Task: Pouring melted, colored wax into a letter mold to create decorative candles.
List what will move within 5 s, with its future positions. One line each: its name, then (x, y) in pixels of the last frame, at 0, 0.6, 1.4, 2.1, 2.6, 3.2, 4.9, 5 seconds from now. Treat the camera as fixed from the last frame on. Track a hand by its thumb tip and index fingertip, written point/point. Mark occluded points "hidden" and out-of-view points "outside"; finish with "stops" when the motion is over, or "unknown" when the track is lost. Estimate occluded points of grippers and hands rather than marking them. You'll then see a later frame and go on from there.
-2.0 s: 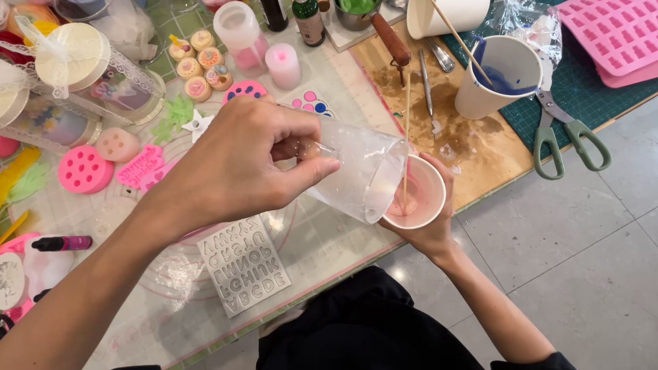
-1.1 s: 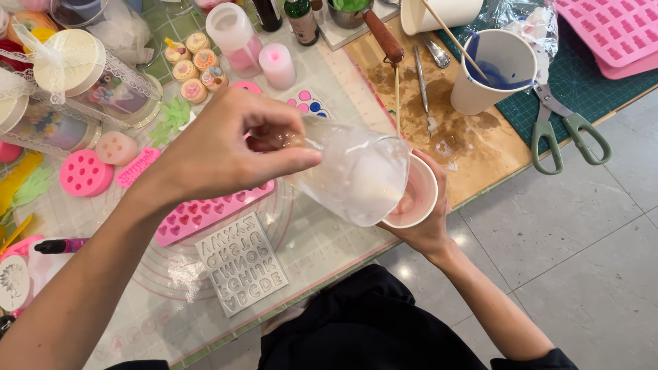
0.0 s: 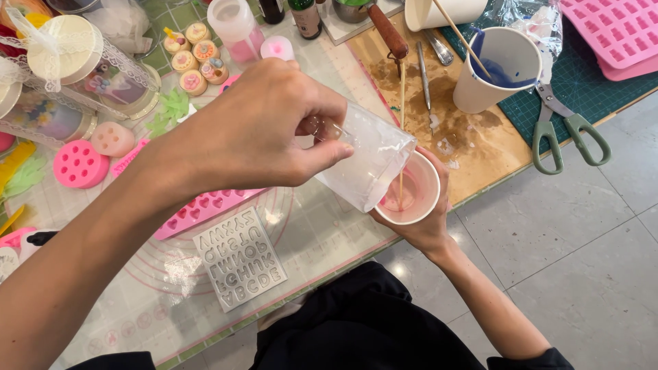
clear plastic pouring beaker: (367, 157) (368, 156) (366, 157) (368, 157) (367, 155) (342, 113) hidden hidden
paper cup of pink wax: (409, 188) (410, 189) (409, 188) (408, 186) (407, 184) (417, 146) (425, 124) (424, 118)
left hand: (342, 151)/(315, 139) (344, 148)/(322, 138) (343, 149)/(323, 137) (344, 148)/(325, 136) (341, 145)/(322, 133) (307, 91)/(297, 102) unknown
right hand: (365, 204)/(420, 151) (364, 203)/(420, 150) (365, 201)/(418, 149) (364, 198)/(417, 147) (363, 199)/(415, 145) (371, 169)/(417, 109) (403, 151)/(425, 95) (401, 140)/(418, 89)

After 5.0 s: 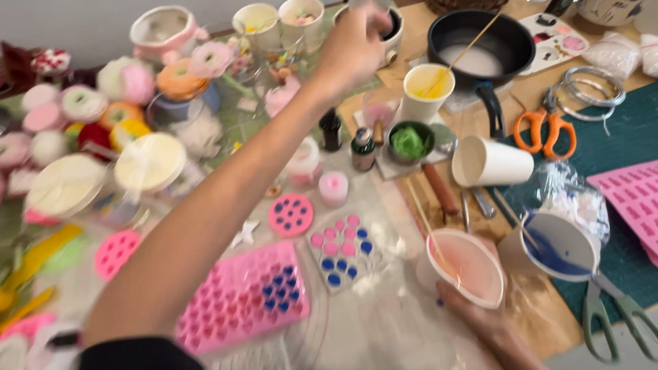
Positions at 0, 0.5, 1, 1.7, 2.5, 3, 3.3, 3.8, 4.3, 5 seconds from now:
paper cup of pink wax: (463, 267) (390, 333) (373, 367) (364, 361) (366, 361) (368, 363) (365, 367) (368, 363) (385, 362) outside
wooden stirring stick: (427, 222) (368, 304) outside outside outside outside outside outside outside outside
left hand: (380, 37)/(381, 26) (361, 331)/(357, 315) outside outside outside outside outside outside outside outside
right hand: (438, 283)/(459, 237) (366, 356)/(382, 300) outside/(357, 340) outside/(353, 333) outside/(356, 329) outside/(352, 341) outside/(355, 339) outside/(358, 337) outside/(375, 341) outside/(366, 352)

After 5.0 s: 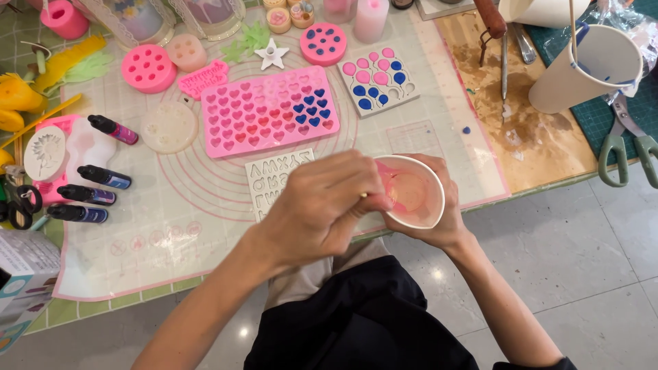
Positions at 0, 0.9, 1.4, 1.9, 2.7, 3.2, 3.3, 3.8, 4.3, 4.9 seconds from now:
paper cup of pink wax: (410, 191) (405, 191) (403, 194) (405, 193) (396, 190) (402, 192) (405, 192) (405, 198) (408, 203) (415, 195)
wooden stirring stick: (376, 193) (367, 232) (366, 205) (379, 192) (371, 177) (365, 203) (368, 196) (368, 228) (376, 195) (378, 208)
left hand: (384, 206)/(373, 197) (387, 240)/(362, 223) (376, 221)/(369, 206) (389, 191)/(380, 179) (381, 165)/(364, 164) (376, 207)/(365, 201) (374, 203)/(363, 199) (382, 234)/(368, 227) (396, 207)/(386, 205) (390, 211)/(379, 211)
right hand: (378, 202)/(396, 165) (377, 208)/(397, 164) (374, 209)/(398, 164) (378, 204)/(401, 161) (371, 200)/(394, 159) (375, 203)/(396, 163) (376, 201)/(394, 165) (372, 211)/(397, 167) (372, 215)/(406, 166) (378, 215)/(415, 163)

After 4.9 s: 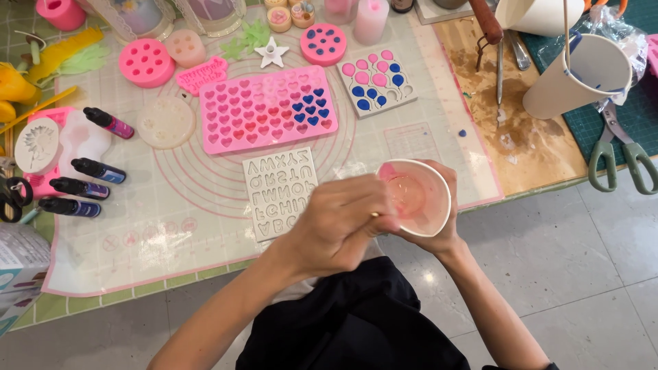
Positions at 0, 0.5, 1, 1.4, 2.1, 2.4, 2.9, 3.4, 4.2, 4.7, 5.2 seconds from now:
paper cup of pink wax: (416, 197) (421, 194) (422, 204) (420, 209) (423, 207) (425, 207) (416, 190) (406, 195) (401, 198) (390, 173) (383, 168)
wooden stirring stick: (382, 210) (397, 183) (398, 189) (396, 203) (393, 203) (396, 202) (388, 186) (384, 189) (370, 210) (337, 151) (337, 151)
left hand: (395, 212)/(384, 212) (402, 190)/(391, 190) (412, 196)/(396, 194) (418, 219)/(403, 213) (415, 218)/(396, 213) (411, 213)/(396, 208) (403, 192)/(387, 191) (400, 196)/(386, 192) (391, 217)/(375, 213) (344, 139)/(336, 117) (122, 124)/(88, 98)
right hand: (379, 216)/(418, 166) (388, 220)/(430, 152) (382, 219)/(415, 171) (384, 218)/(418, 174) (386, 219)/(425, 173) (386, 217)/(426, 173) (371, 215)/(429, 163) (379, 225)/(401, 164) (366, 208)/(399, 167) (366, 205)/(410, 137) (359, 193)/(406, 146)

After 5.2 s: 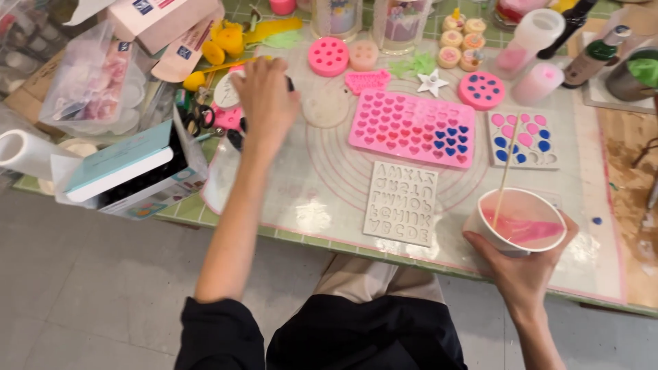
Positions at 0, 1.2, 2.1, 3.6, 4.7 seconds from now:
red dye bottle: hidden (522, 149) (489, 204) (523, 216) (515, 213)
black bottle cap: hidden (544, 142) (493, 214) (542, 232) (538, 240)
left hand: (298, 94)/(288, 66) (548, 174)/(546, 139) (498, 186)/(512, 196) (557, 232)/(544, 200) (540, 223)/(538, 198)
right hand: (472, 234)/(545, 212) (561, 163)/(585, 132) (543, 221)/(556, 194) (557, 219)/(576, 201) (557, 225)/(575, 201)

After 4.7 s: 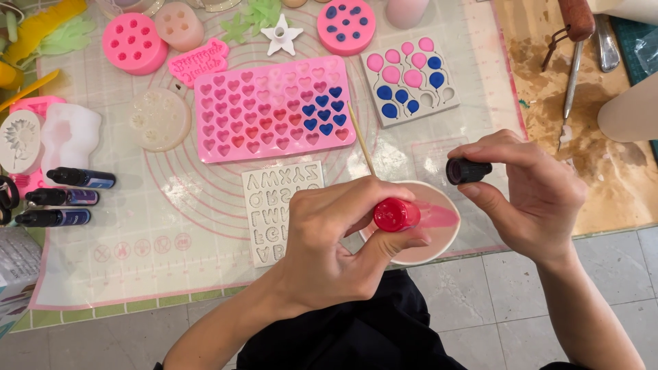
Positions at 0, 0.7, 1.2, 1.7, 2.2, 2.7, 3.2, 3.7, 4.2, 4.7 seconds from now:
red dye bottle: (395, 215) (392, 216) (394, 218) (389, 213) (390, 218) (343, 203) (294, 258) (104, 289) (151, 251) (141, 158)
black bottle cap: (466, 171) (463, 179) (463, 181) (463, 186) (460, 189) (446, 197) (373, 246) (147, 275) (178, 238) (127, 150)
left hand: (421, 230)/(410, 200) (424, 231)/(408, 202) (426, 228)/(408, 203) (420, 222)/(407, 198) (420, 226)/(406, 204) (362, 216)/(363, 178) (331, 238)/(334, 196) (198, 230)/(199, 173) (217, 210)/(187, 167) (171, 149)/(145, 144)
right hand: (462, 185)/(474, 153) (459, 191)/(472, 159) (461, 193)/(475, 161) (462, 195)/(474, 162) (460, 197)/(471, 164) (449, 201)/(462, 164) (396, 208)/(401, 178) (238, 265)/(157, 134) (241, 244)/(195, 170) (427, 248)/(463, 109)

